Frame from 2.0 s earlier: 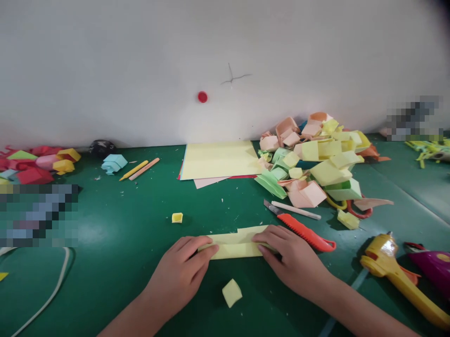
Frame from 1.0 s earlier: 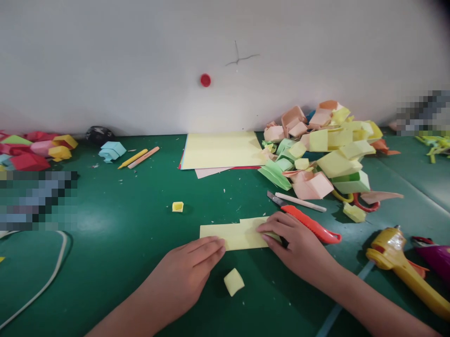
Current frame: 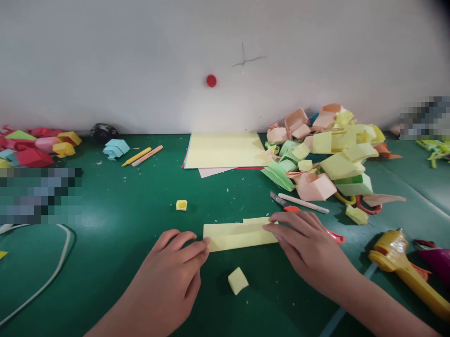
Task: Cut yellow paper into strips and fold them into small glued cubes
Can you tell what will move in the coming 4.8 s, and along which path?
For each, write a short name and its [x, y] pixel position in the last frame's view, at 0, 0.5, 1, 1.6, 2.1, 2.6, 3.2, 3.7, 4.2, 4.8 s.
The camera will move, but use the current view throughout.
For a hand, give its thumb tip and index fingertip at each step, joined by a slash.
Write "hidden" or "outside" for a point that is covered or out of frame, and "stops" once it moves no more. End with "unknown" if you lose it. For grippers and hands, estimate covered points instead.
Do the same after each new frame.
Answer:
notched yellow paper piece: [240, 234] [243, 234] [242, 232] [241, 233] [241, 233] [241, 227] [239, 222] [240, 227] [249, 252] [238, 222]
pale yellow paper cube: [238, 281] [247, 283] [256, 285] [269, 288] [269, 288] [211, 250] [161, 217] stops
orange utility knife: [299, 212] [299, 212] [299, 212] [299, 212] [299, 212] [299, 212] [299, 212] [299, 212] [304, 217] [284, 241]
left hand: [199, 261]/[214, 255] [189, 276]/[206, 270] [184, 274]/[211, 252] [183, 268]/[213, 250] [204, 255]/[218, 253] [268, 299]/[281, 293] [157, 215]/[172, 203] [203, 251]/[220, 234] [202, 245]/[214, 247] [206, 245]/[213, 225]
right hand: [282, 235]/[265, 232] outside/[193, 253] [236, 323]/[215, 247] [301, 290]/[276, 241] [294, 287]/[272, 244] [279, 252]/[267, 245] [277, 241]/[262, 227] [285, 238]/[267, 243] [304, 227]/[294, 201] [293, 249]/[269, 231]

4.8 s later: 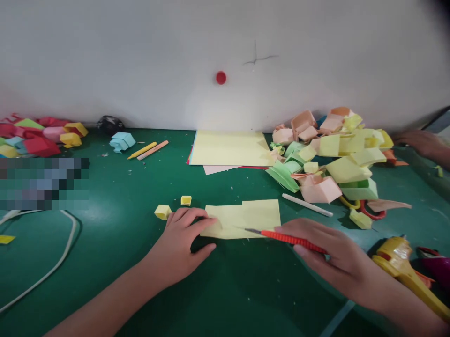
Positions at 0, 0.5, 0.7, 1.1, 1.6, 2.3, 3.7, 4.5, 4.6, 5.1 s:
notched yellow paper piece: [241, 220] [238, 224] [236, 229] [238, 229] [240, 233] [238, 233] [238, 233] [241, 233] stops
orange utility knife: [290, 240] [247, 230] [241, 234] [245, 234] [241, 225] [240, 229] [240, 229] [247, 230] [248, 230] [254, 229]
left hand: [209, 241]/[216, 222] [201, 232]/[213, 220] [195, 235]/[212, 220] [198, 235]/[212, 223] [202, 236]/[210, 226] [205, 236]/[213, 220] stops
right hand: [296, 248]/[273, 229] [258, 228]/[245, 229] [251, 230]/[240, 232] [252, 231]/[243, 233] [252, 223]/[241, 223] [248, 229]/[236, 227] [247, 232]/[243, 236] [253, 231]/[251, 236] [254, 231]/[252, 236] [259, 231]/[255, 233]

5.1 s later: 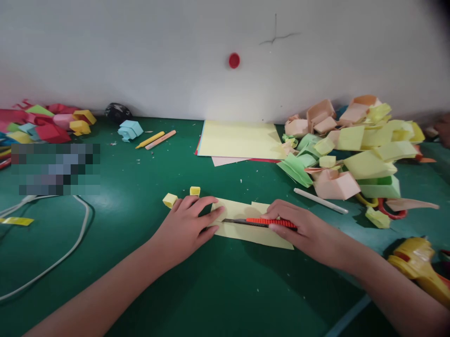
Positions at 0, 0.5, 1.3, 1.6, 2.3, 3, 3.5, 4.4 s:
orange utility knife: [266, 222] [267, 222] [274, 223] [277, 224] [282, 226] [284, 226] [289, 226] [298, 228]
left hand: [214, 224]/[224, 212] [223, 245]/[232, 213] [224, 254]/[234, 213] unknown
right hand: [271, 224]/[265, 226] [272, 224]/[267, 227] [280, 225]/[272, 228] [283, 226]/[274, 228] [288, 228]/[282, 230] [290, 228]/[282, 229] [294, 229]/[286, 231] [304, 232]/[299, 233]

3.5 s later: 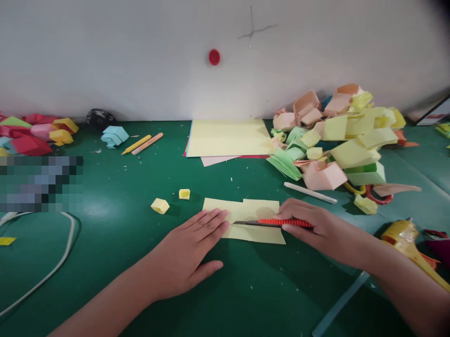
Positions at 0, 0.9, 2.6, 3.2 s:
orange utility knife: [278, 222] [287, 223] [300, 221] [304, 221]
right hand: [283, 225]/[277, 227] [293, 227]/[289, 228] [304, 225]/[300, 226] [309, 226]/[304, 226]

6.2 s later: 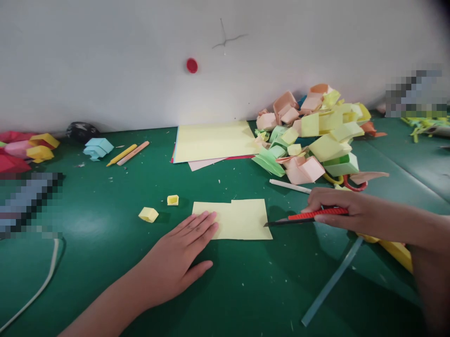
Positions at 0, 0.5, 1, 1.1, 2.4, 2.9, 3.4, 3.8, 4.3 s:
notched yellow paper piece: [231, 220] [231, 221] [230, 221] [230, 221] [232, 222] [232, 236] [227, 233] [228, 232] [234, 221]
narrow yellow paper strip: hidden hidden hidden hidden [234, 248] [232, 256] [227, 261] stops
orange utility knife: [311, 215] [312, 215] [313, 206] [313, 202] [270, 211] [259, 217] [256, 221] [258, 220] [265, 212]
right hand: [312, 218]/[310, 219] [314, 217]/[310, 220] [316, 207]/[307, 205] [316, 208]/[306, 204] [287, 220]/[265, 211] [273, 225]/[252, 215] [260, 239]/[242, 215] [257, 239]/[242, 214] [264, 228]/[250, 204]

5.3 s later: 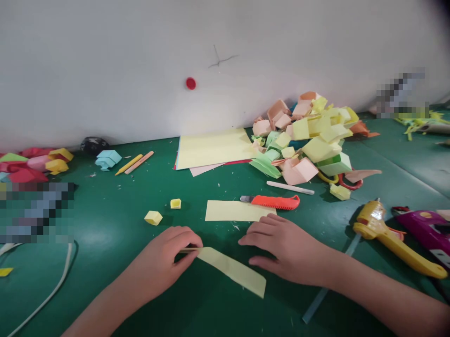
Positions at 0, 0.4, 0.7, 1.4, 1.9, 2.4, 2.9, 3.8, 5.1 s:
narrow yellow paper strip: [224, 263] [224, 245] [230, 240] [241, 249] [239, 233] [239, 237] stops
left hand: [195, 248]/[199, 251] [202, 237]/[204, 228] [209, 224]/[211, 217] [239, 250]/[248, 252] [243, 257]/[247, 259] [234, 258]/[243, 259] [231, 257]/[237, 257] [231, 257]/[236, 259] [228, 256]/[236, 262]
right hand: [252, 259]/[242, 246] [247, 262]/[239, 252] [243, 272]/[227, 238] [247, 246]/[236, 211] [246, 233]/[238, 220] [251, 236]/[239, 236] [250, 241]/[238, 243] stops

